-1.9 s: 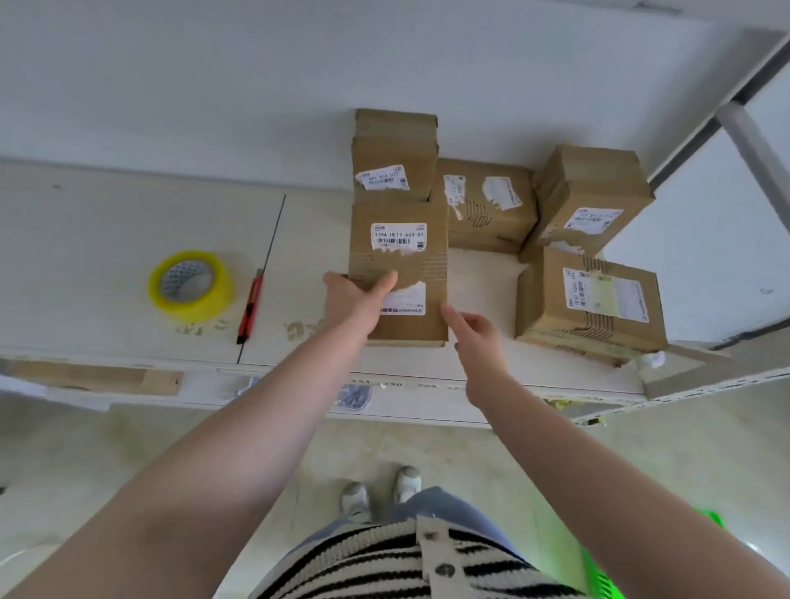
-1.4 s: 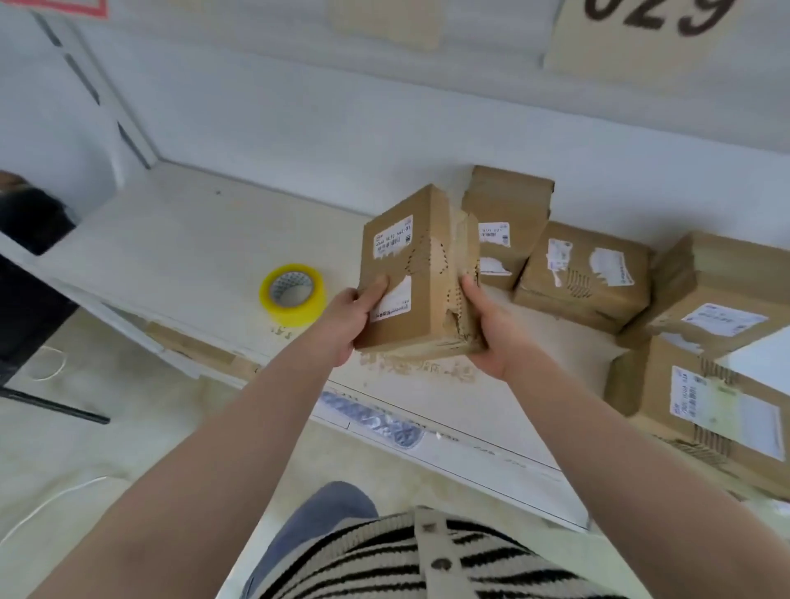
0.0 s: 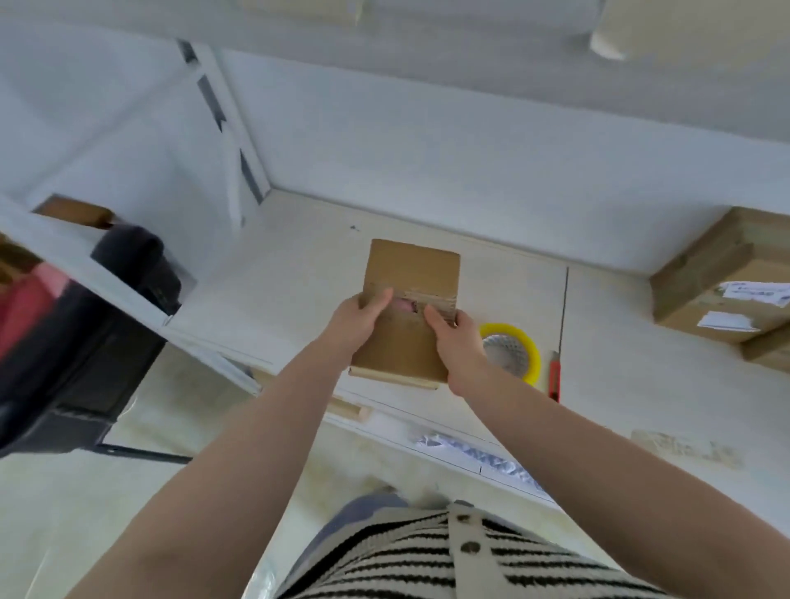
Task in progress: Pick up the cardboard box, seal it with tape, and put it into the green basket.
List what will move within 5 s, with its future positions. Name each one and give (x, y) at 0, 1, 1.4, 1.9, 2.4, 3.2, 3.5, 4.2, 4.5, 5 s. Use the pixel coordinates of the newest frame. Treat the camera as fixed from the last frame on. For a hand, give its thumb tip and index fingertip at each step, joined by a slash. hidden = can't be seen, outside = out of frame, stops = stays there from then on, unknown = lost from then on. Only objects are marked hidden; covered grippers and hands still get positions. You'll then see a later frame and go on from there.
yellow tape roll: (506, 356) (494, 300) (424, 296) (442, 294) (444, 289) (438, 284) (437, 288) (456, 311) stops
left hand: (390, 281)/(391, 303) (391, 282)/(367, 260) (391, 260)/(392, 242) (358, 256)/(364, 246) (357, 251)/(364, 248) (388, 259)/(404, 276) (385, 271)/(381, 276) (368, 290)/(359, 295) (375, 294)/(370, 299) (369, 288)/(367, 298)
right hand: (430, 302)/(433, 308) (486, 307)/(488, 307) (413, 307)/(415, 299) (432, 285)/(433, 288) (426, 265)/(431, 278) (414, 249)/(418, 270) (419, 253)/(425, 276) (407, 264)/(436, 282) stops

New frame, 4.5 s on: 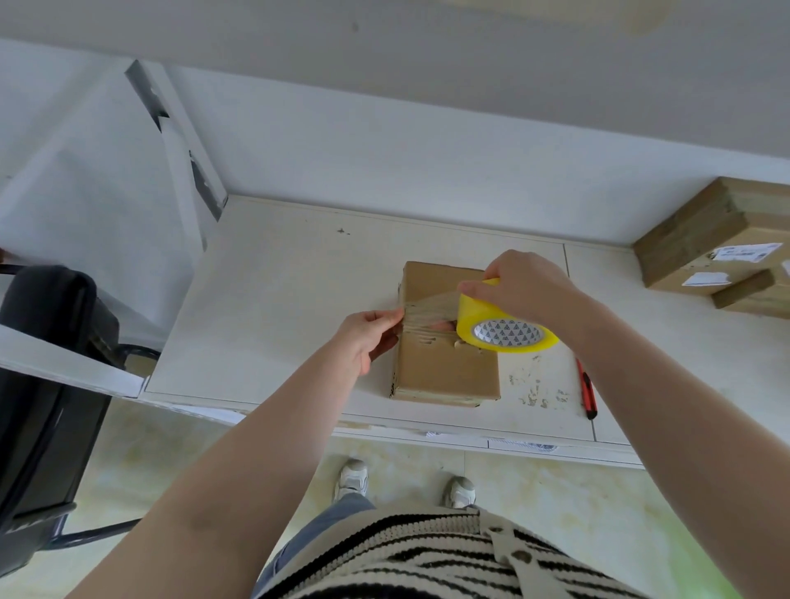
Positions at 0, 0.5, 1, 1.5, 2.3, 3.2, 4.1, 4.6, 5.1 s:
yellow tape roll: (507, 319) (505, 318) (502, 319) (534, 327) (535, 345) stops
left hand: (405, 311)/(401, 317) (398, 305)/(393, 315) (403, 304)/(401, 330) (401, 304)/(396, 332) (398, 303)/(395, 328) (408, 309)/(400, 336) (465, 307)/(444, 260) (434, 303)/(418, 253) (477, 303)/(463, 258)
right hand: (458, 277)/(485, 289) (455, 276)/(482, 286) (451, 276)/(481, 281) (491, 287)/(529, 307) (487, 320)/(526, 325) (492, 325)/(530, 339) stops

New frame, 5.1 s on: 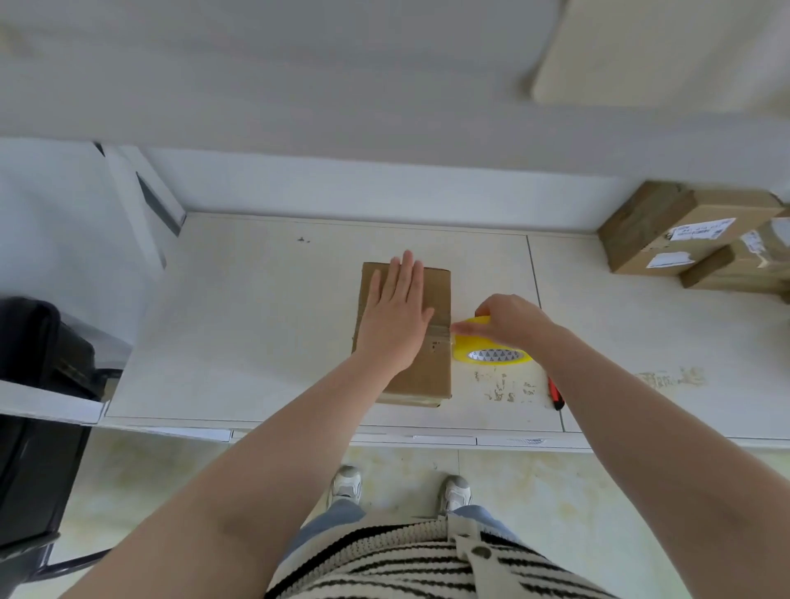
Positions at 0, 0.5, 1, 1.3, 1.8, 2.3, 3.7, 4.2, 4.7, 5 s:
brown cardboard box with white labels: (402, 333) (370, 325) (363, 324) (350, 325) (351, 333) (347, 332) (346, 331) (365, 328) (376, 328) (369, 329)
yellow tape roll: (491, 341) (460, 322) (454, 323) (443, 325) (396, 306) (450, 332) (445, 343) (458, 330) (421, 308) (436, 311)
left hand: (429, 302)/(413, 258) (392, 296)/(369, 252) (396, 300)/(350, 250) (362, 295)/(331, 253) (329, 302)/(333, 287) (325, 304)/(332, 289) (396, 316)/(350, 252) (402, 313)/(362, 250) (370, 304)/(331, 264) (350, 316)/(324, 270)
right hand: (448, 325)/(487, 334) (426, 295)/(447, 310) (410, 289)/(457, 304) (413, 294)/(449, 311) (353, 282)/(391, 295) (398, 314)/(439, 313) (409, 300)/(433, 318) (416, 288)/(459, 311) (376, 276)/(419, 293) (385, 296)/(440, 295)

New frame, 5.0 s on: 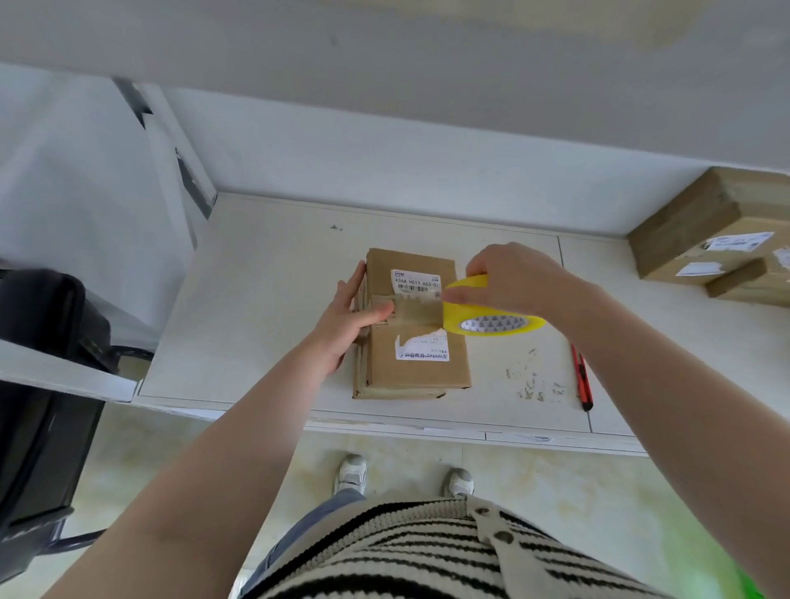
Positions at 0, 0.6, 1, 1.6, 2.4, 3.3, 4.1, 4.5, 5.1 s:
brown cardboard box with white labels: (412, 322) (406, 325) (406, 326) (402, 334) (405, 338) (355, 323) (394, 321) stops
yellow tape roll: (491, 309) (502, 310) (504, 335) (494, 354) (504, 352) (440, 319) (446, 296) (433, 300) (485, 334)
left hand: (398, 309)/(367, 261) (377, 313)/(382, 291) (378, 313)/(382, 290) (389, 299)/(365, 246) (433, 308)/(418, 267) (375, 299)/(332, 251) (383, 300)/(383, 277) (374, 306)/(374, 293) (377, 308)/(384, 292)
right hand: (441, 291)/(495, 293) (451, 291)/(501, 294) (456, 316)/(492, 315) (450, 326)/(474, 327) (456, 326)/(488, 327) (406, 291)/(442, 308) (417, 268)/(444, 288) (378, 273)/(428, 282) (433, 311)/(469, 317)

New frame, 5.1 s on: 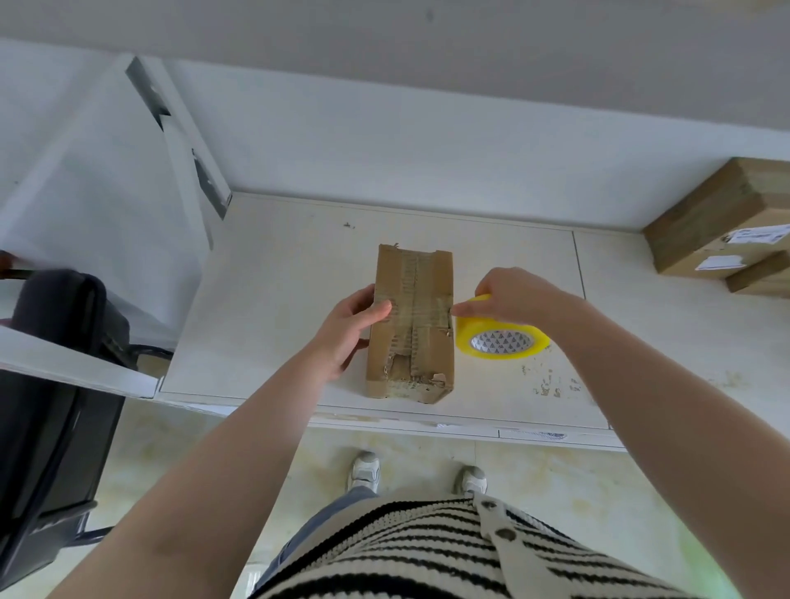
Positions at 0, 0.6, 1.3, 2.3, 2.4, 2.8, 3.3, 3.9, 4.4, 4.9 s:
brown cardboard box with white labels: (411, 322) (417, 326) (388, 321) (438, 331) (437, 331) (441, 331) stops
yellow tape roll: (502, 330) (499, 335) (474, 322) (500, 313) (495, 311) (531, 324) (542, 347) (538, 355) (542, 349) (547, 346)
left hand: (393, 304)/(400, 288) (432, 295)/(404, 249) (421, 294)/(374, 242) (401, 304)/(385, 288) (396, 309)/(385, 292) (401, 309)/(397, 291) (402, 308)/(392, 292) (435, 304)/(418, 256) (464, 310)/(447, 264) (479, 317)/(455, 266)
right hand: (449, 307)/(486, 313) (446, 309)/(475, 319) (444, 279)/(469, 304) (438, 273)/(469, 280) (437, 278)/(473, 285) (468, 290)/(513, 298) (476, 321)/(529, 332) (475, 325)/(515, 338) (475, 325)/(522, 334) (499, 325)/(531, 335)

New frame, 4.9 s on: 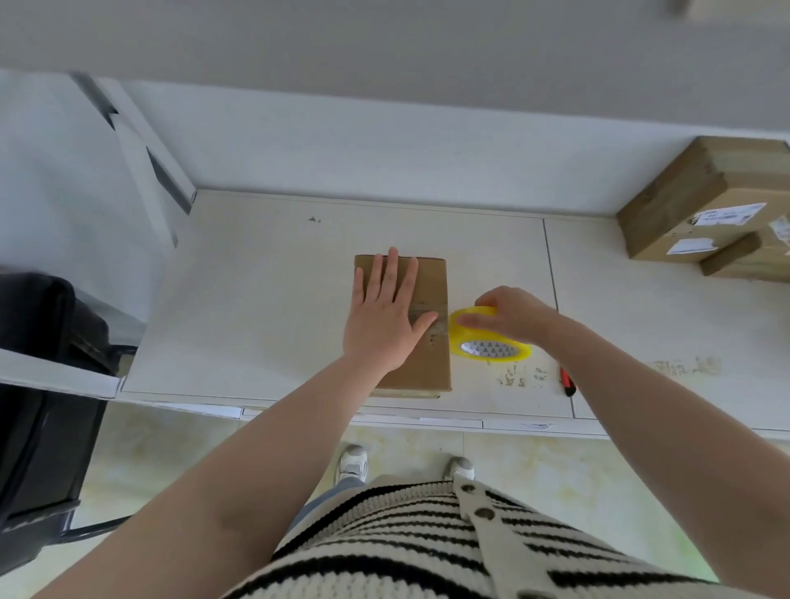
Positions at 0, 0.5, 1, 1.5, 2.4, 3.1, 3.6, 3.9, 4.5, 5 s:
yellow tape roll: (490, 336) (510, 328) stops
red utility knife: (567, 380) (567, 380) (567, 380) (564, 350) (495, 317) (508, 350) (504, 352) (507, 329) (569, 366) (569, 366)
right hand: (456, 316)/(487, 325) (461, 309)/(483, 308) (460, 309)/(491, 314) (562, 347)/(572, 343) (482, 291)/(487, 312) (486, 328)/(488, 325) (484, 326)/(494, 329) (483, 297)/(492, 325) (572, 331)/(565, 331) (463, 328)/(458, 328)

